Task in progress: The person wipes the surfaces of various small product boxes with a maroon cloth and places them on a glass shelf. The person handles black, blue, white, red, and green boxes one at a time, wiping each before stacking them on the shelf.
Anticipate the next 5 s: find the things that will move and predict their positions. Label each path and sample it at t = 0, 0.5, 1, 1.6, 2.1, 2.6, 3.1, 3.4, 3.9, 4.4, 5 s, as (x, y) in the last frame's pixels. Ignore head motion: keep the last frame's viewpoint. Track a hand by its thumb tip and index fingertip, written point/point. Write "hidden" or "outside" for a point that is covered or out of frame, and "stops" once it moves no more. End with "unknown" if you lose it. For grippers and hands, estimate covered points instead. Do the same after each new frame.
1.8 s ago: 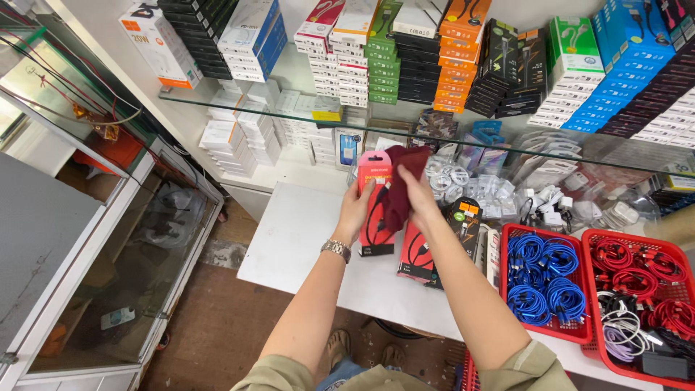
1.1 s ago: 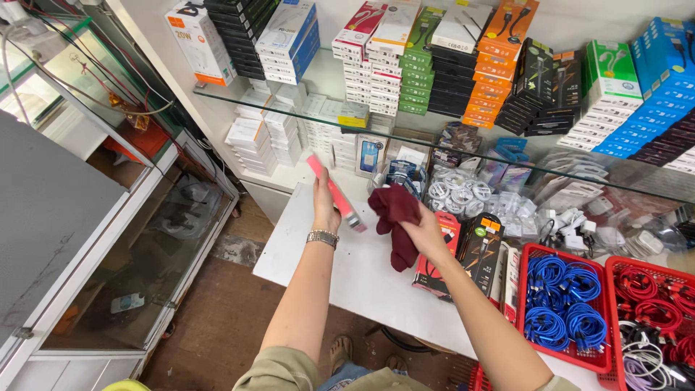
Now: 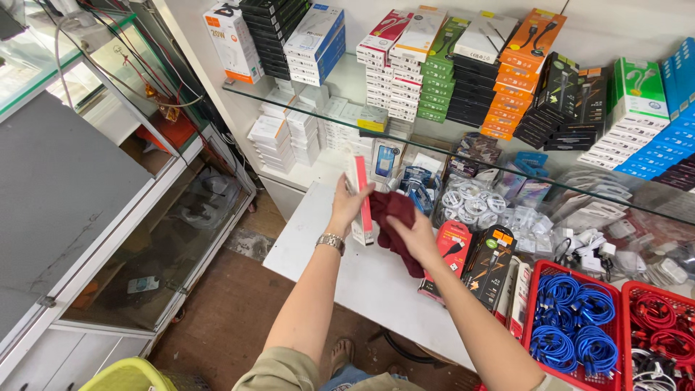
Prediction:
maroon cloth: (396, 223) (395, 218) (376, 265) stops
red cable box: (362, 200) (370, 212) (338, 174) (333, 89) (335, 68) stops
stack of crimson-and-white boxes: (381, 61) (381, 61) (381, 61) (381, 61) (381, 61) (381, 61) (371, 49) (369, 50) (358, 56) (343, 83) (324, 184)
left hand: (377, 188)/(350, 173) (371, 208)/(375, 193) (329, 162)/(321, 157) (321, 114)/(321, 99) (327, 98)/(325, 87) (367, 95)/(371, 92) (356, 88)/(367, 86) (348, 68)/(370, 79) (336, 52)/(363, 69) (326, 92)/(352, 99) (305, 192)/(325, 192)
right hand: (389, 215)/(395, 201) (393, 202)/(395, 193) (352, 189)/(352, 171) (333, 126)/(341, 105) (332, 101)/(341, 80) (373, 132)/(378, 122) (358, 122)/(365, 111) (368, 110)/(388, 102) (385, 81)/(380, 90) (363, 105)/(362, 112) (342, 209)/(341, 205)

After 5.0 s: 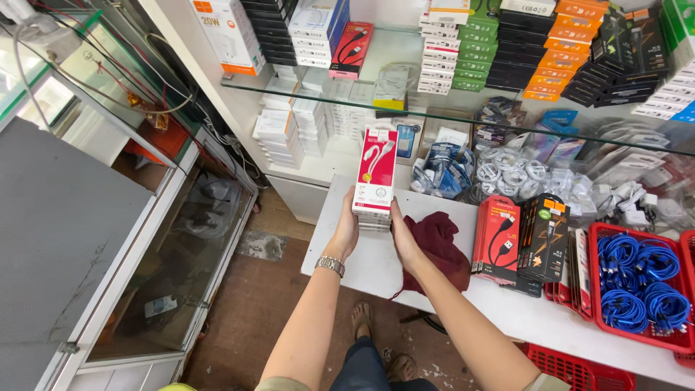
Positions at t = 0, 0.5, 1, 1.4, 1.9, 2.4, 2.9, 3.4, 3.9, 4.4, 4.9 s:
maroon cloth: (437, 252) (437, 252) (437, 252) (437, 252) (437, 252) (428, 266) (476, 234) (545, 244) stops
stack of crimson-and-white boxes: (376, 179) (378, 205) stops
stack of white boxes with orange trim: (442, 41) (442, 41) (442, 41) (442, 41) (442, 41) (442, 41) (442, 41) (442, 41) (442, 41) (426, 39) (433, 100)
left hand: (349, 190)/(366, 186) (353, 206)/(370, 210) (383, 92)/(390, 92) (408, 66)/(426, 72) (388, 75)/(401, 84) (418, 168)/(428, 171) (466, 219)/(460, 213) (419, 141)/(417, 135) (383, 63)/(400, 78) (391, 29)/(426, 49) (405, 111)/(428, 114)
right hand: (394, 203)/(385, 197) (396, 221)/(389, 220) (463, 100)/(455, 99) (459, 86)/(445, 91) (456, 100)/(454, 107) (414, 264)/(424, 223) (487, 238)/(506, 210) (505, 164)/(514, 155) (450, 84)/(438, 87) (455, 58)/(437, 69) (455, 136)/(433, 138)

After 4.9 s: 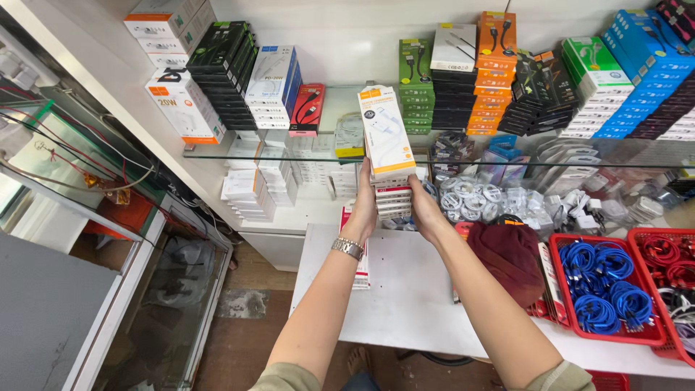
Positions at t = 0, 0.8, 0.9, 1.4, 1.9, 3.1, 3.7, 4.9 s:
stack of white boxes with orange trim: (387, 150) (400, 240) (395, 238) (391, 248) (389, 248) (379, 241) stops
stack of green cable boxes: (416, 86) (416, 86) (416, 86) (416, 86) (416, 86) (416, 86) (404, 90) (436, 217)
left hand: (364, 162)/(385, 160) (381, 253)/(386, 254) (377, 255)/(383, 255) (373, 263)/(380, 264) (328, 228)/(321, 242) (385, 117)/(383, 124) (375, 87)/(388, 101) (426, 248)/(426, 237)
right hand: (412, 176)/(394, 180) (419, 265)/(405, 264) (414, 266)/(402, 263) (410, 270)/(395, 267) (413, 249)/(394, 253) (443, 129)/(431, 134) (426, 110)/(411, 119) (464, 245)/(441, 240)

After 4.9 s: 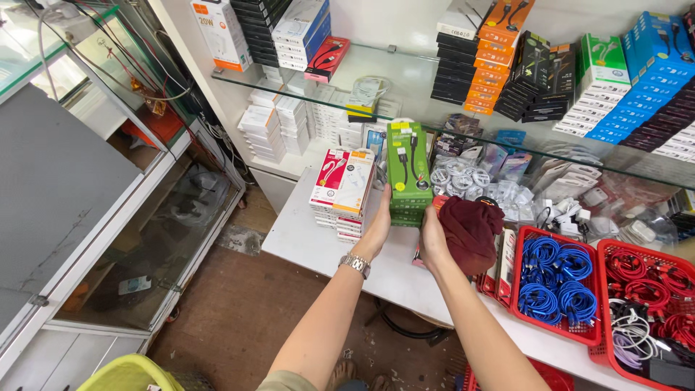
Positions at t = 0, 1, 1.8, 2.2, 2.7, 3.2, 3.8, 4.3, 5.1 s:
maroon cloth: (471, 231) (471, 231) (460, 231) (404, 155) (406, 104) (401, 97) (377, 92) (394, 122) (506, 228)
stack of green cable boxes: (408, 172) (380, 214) stops
left hand: (385, 189)/(395, 188) (356, 233)/(361, 257) (426, 203)/(430, 214) (393, 157)/(390, 156) (371, 106)/(374, 111) (372, 80)/(364, 69) (328, 64)/(328, 60) (358, 91)/(361, 89) (448, 253)/(424, 229)
right hand: (428, 202)/(411, 197) (395, 236)/(383, 233) (450, 244)/(460, 212) (421, 147)/(419, 127) (394, 110)/(413, 85) (392, 77)/(409, 56) (363, 82)/(360, 64) (390, 127)/(379, 115) (528, 209)/(531, 195)

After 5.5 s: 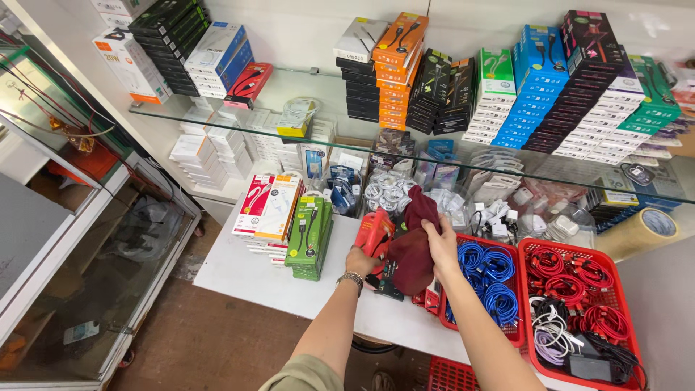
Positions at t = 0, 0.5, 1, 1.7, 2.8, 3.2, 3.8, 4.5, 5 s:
maroon cloth: (415, 244) (381, 208) (350, 205) (373, 208) (346, 204) (348, 205) (359, 211) (367, 195) (338, 188)
red cable box: (374, 237) (372, 241) (342, 225) (358, 210) (297, 196) (303, 195) (325, 212) (334, 221) (319, 212)
left hand: (383, 262)/(358, 246) (361, 221)/(362, 228) (344, 231)/(344, 217) (361, 228)/(363, 209) (304, 197)/(301, 187) (311, 193)/(307, 183) (301, 191)/(301, 185) (335, 207)/(330, 197) (326, 215)/(318, 195)
right hand: (426, 221)/(431, 211) (375, 209)/(389, 193) (348, 201)/(360, 180) (381, 189)/(388, 179) (344, 205)/(353, 188) (352, 205)/(359, 190) (348, 199)/(349, 183) (358, 177)/(363, 164) (338, 179)/(346, 161)

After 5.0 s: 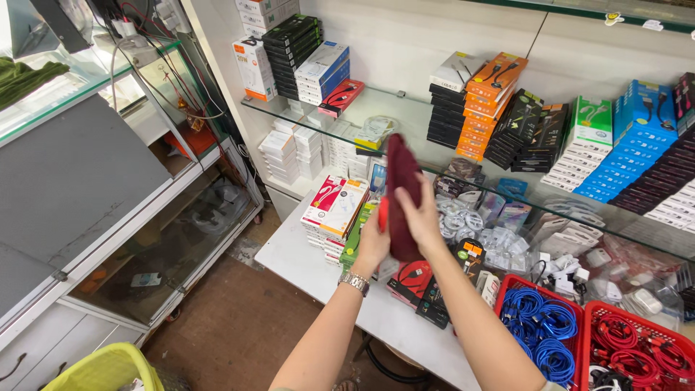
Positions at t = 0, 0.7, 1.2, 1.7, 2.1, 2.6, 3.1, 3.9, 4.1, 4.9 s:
maroon cloth: (403, 198) (393, 222) (396, 233) (419, 242) (410, 277) (410, 277) (410, 277) (410, 277) (410, 277) (459, 266)
red cable box: (383, 215) (354, 197) (342, 218) (349, 221) (354, 190) (339, 105) (335, 85) (339, 89) stops
red cable box: (413, 278) (413, 278) (413, 278) (413, 278) (413, 278) (413, 278) (413, 278) (413, 278) (415, 273) (422, 258)
left hand: (388, 220)/(384, 199) (363, 197)/(343, 188) (332, 208)/(331, 218) (325, 205)/(341, 201) (341, 176)/(347, 176) (320, 121)/(320, 115) (328, 126)/(327, 103) (396, 174)/(400, 170) (409, 209)/(412, 204) (419, 296)/(399, 255)
right hand: (409, 187)/(420, 172) (385, 222)/(396, 202) (394, 234)/(405, 215) (418, 237)/(429, 223) (375, 207)/(370, 203) (343, 122)/(350, 118) (333, 113)/(345, 96) (411, 178)/(409, 173) (420, 222)/(428, 211) (471, 259)/(489, 244)

